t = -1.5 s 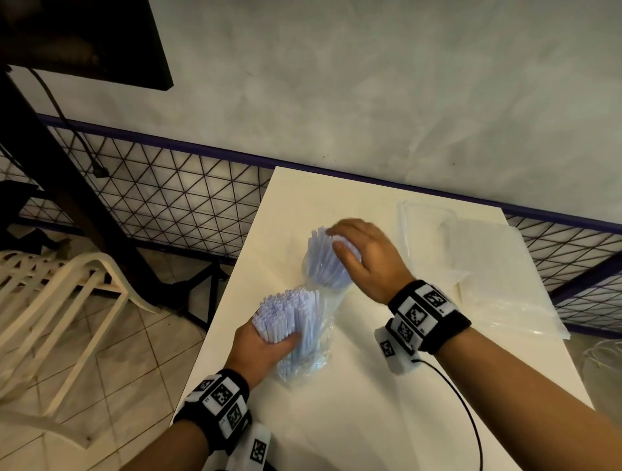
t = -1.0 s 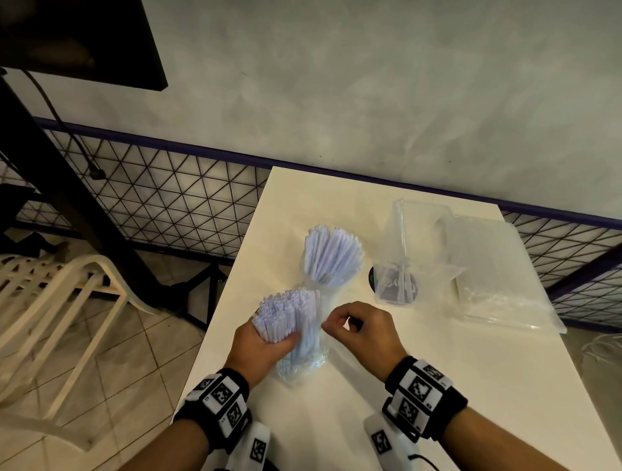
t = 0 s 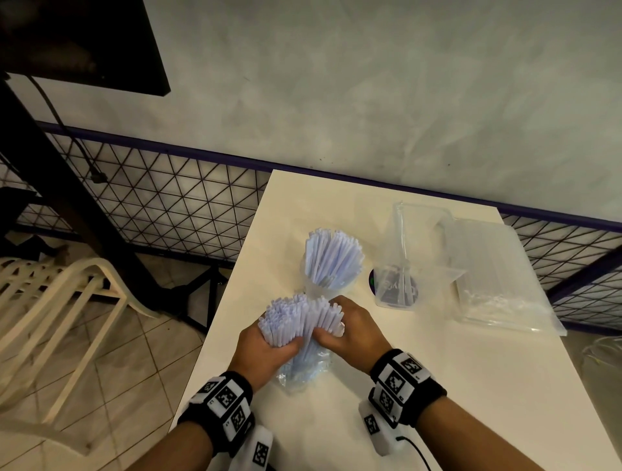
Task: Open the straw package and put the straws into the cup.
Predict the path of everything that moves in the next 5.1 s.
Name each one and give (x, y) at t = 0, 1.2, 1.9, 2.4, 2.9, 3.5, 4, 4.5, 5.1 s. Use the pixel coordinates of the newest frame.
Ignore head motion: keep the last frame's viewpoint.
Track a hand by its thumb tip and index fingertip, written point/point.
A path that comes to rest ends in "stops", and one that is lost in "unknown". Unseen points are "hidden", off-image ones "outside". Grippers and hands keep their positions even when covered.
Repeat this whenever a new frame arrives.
handful of wrapped straws: (328, 319) (331, 310) (340, 296) (381, 227) (371, 215) (375, 205) (350, 231) hidden hidden
right hand: (313, 329)/(319, 315) (314, 317)/(319, 309) (328, 301)/(327, 297) (373, 216)/(375, 217) (366, 202)/(367, 202) (374, 190)/(373, 193) (338, 227)/(342, 221) (314, 262)/(318, 225) (305, 239)/(301, 223)

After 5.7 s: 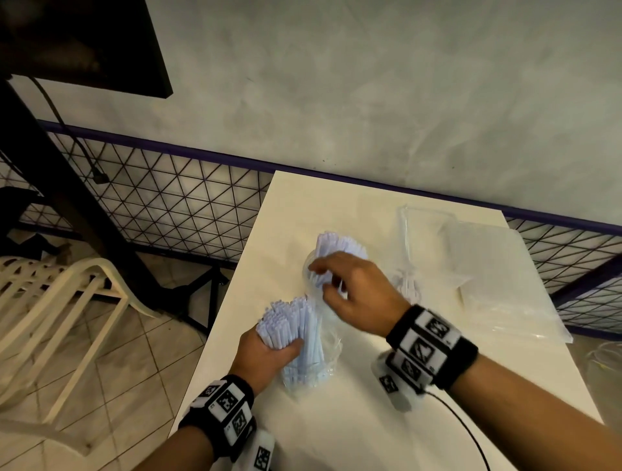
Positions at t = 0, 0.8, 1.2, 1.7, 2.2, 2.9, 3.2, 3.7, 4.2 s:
clear plastic straw bag: (311, 366) (307, 367) (311, 369) (304, 369) (308, 364) (308, 360) (307, 360) (307, 361) (302, 374)
handful of wrapped straws: hidden (324, 330) (330, 331) (332, 334) (337, 313) (355, 241) hidden hidden hidden
left hand: (300, 345)/(292, 328) (307, 346)/(296, 315) (311, 354)/(297, 317) (308, 343)/(301, 326) (302, 338)/(295, 326) (301, 336)/(292, 323) (303, 337)/(294, 324) (302, 338)/(293, 323) (306, 343)/(299, 325)
right hand: (326, 284)/(310, 265) (309, 334)/(310, 323) (308, 341)/(312, 335) (315, 340)/(318, 332) (327, 314)/(327, 313) (346, 228)/(349, 224) (325, 237)/(334, 209) (334, 260)/(316, 256) (307, 359)/(303, 322)

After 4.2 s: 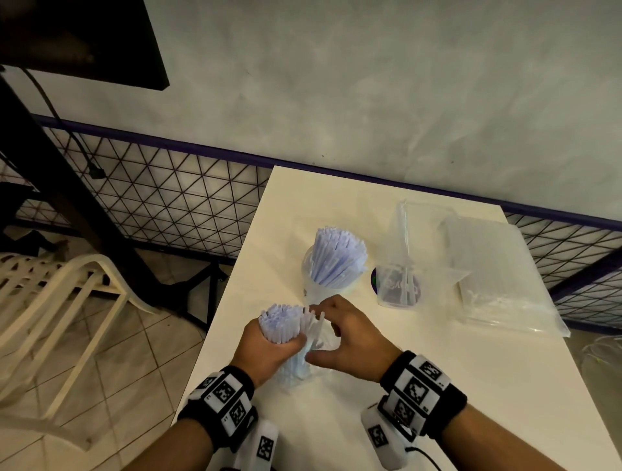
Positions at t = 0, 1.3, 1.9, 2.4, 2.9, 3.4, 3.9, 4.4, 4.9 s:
clear plastic straw bag: (301, 369) (299, 371) (304, 367) (305, 366) (309, 359) (309, 358) (309, 358) (308, 359) (308, 366)
handful of wrapped straws: hidden (319, 330) (321, 323) (332, 328) (352, 245) (347, 229) hidden hidden hidden
right hand: (306, 354)/(302, 317) (302, 357)/(307, 318) (303, 331)/(307, 319) (312, 338)/(321, 332) (350, 228)/(351, 229) (339, 215)/(356, 212) (305, 246)/(311, 205) (306, 259)/(305, 225) (299, 333)/(294, 290)

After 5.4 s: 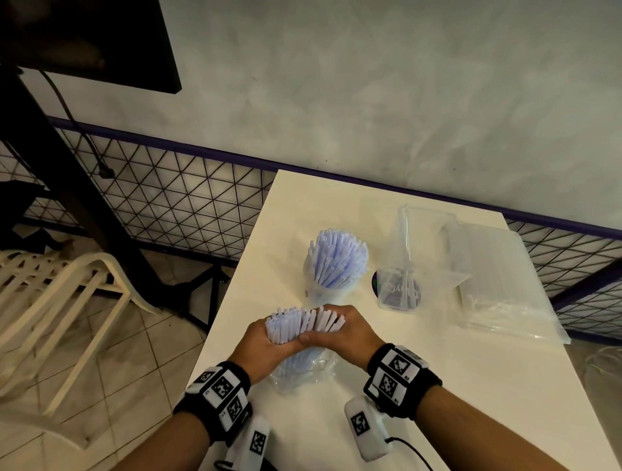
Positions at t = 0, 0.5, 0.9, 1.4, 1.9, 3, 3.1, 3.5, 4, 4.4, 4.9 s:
handful of wrapped straws: (326, 321) (324, 329) (339, 294) (361, 234) hidden hidden hidden hidden hidden hidden hidden
left hand: (310, 338)/(308, 319) (302, 331)/(302, 329) (299, 331)/(296, 329) (300, 330)/(297, 326) (301, 329)/(297, 325) (301, 328)/(298, 326) (301, 328)/(298, 326) (303, 332)/(299, 320) (311, 339)/(310, 321) (307, 333)/(310, 321) (301, 331)/(305, 327)
right hand: (300, 338)/(306, 326) (309, 339)/(315, 338) (329, 282)/(337, 279) (356, 220)/(358, 218) (319, 251)/(323, 216) (314, 260)/(306, 233) (320, 267)/(308, 247) (309, 297)/(286, 267) (294, 333)/(296, 323) (302, 331)/(303, 325) (311, 335)/(322, 336)

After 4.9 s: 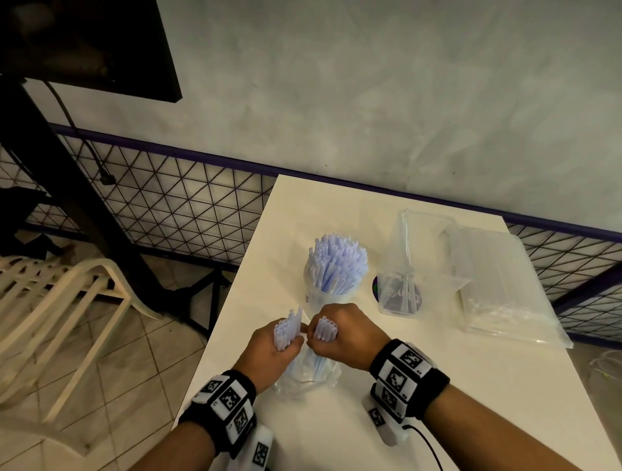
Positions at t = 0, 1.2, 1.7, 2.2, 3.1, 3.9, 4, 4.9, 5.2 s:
handful of wrapped straws: (325, 331) (350, 250) hidden hidden hidden hidden hidden hidden hidden
handful of wrapped straws: hidden hidden hidden hidden (318, 338) (354, 271) (354, 262) hidden hidden
left hand: (301, 337)/(306, 332) (299, 335)/(306, 330) (300, 336)/(305, 328) (303, 336)/(307, 328) (315, 356)/(312, 339) (298, 342)/(306, 339) stops
right hand: (311, 341)/(323, 342) (337, 254)/(340, 232) (312, 278)/(310, 245) (307, 271)/(297, 252) (307, 352)/(299, 342) (348, 262)/(354, 257) (346, 253)/(352, 249) (315, 276)/(310, 249) (312, 282)/(315, 244)

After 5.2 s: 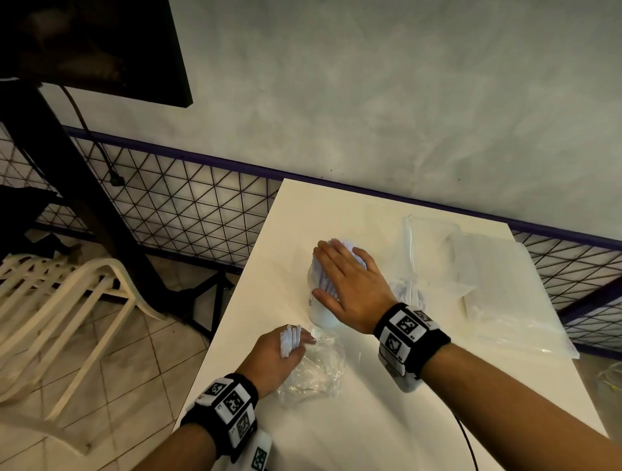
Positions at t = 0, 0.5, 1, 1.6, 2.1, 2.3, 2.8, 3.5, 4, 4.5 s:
bundle of pale blue wrapped straws: (290, 340) (294, 342) (317, 336) (322, 343) (361, 259) (365, 243) (355, 248) (344, 257) hidden hidden
clear plastic straw bag: (314, 370) (313, 384) (315, 388) (317, 390) (338, 358) stops
left hand: (304, 346)/(312, 343) (309, 354)/(313, 345) (320, 370)/(314, 344) (318, 360)/(322, 336) (329, 317)/(300, 264) (347, 319)/(307, 254) (349, 303)/(327, 256) (348, 305)/(327, 256) (345, 308)/(334, 264) (349, 304)/(320, 254)
right hand: (316, 286)/(319, 248) (282, 361)/(278, 338) (304, 348)/(326, 346) (310, 359)/(328, 353) (350, 256)/(355, 254) (353, 241)/(358, 238) (340, 253)/(346, 251) (329, 270)/(336, 263) (322, 266)/(314, 244) (329, 246)/(337, 259)

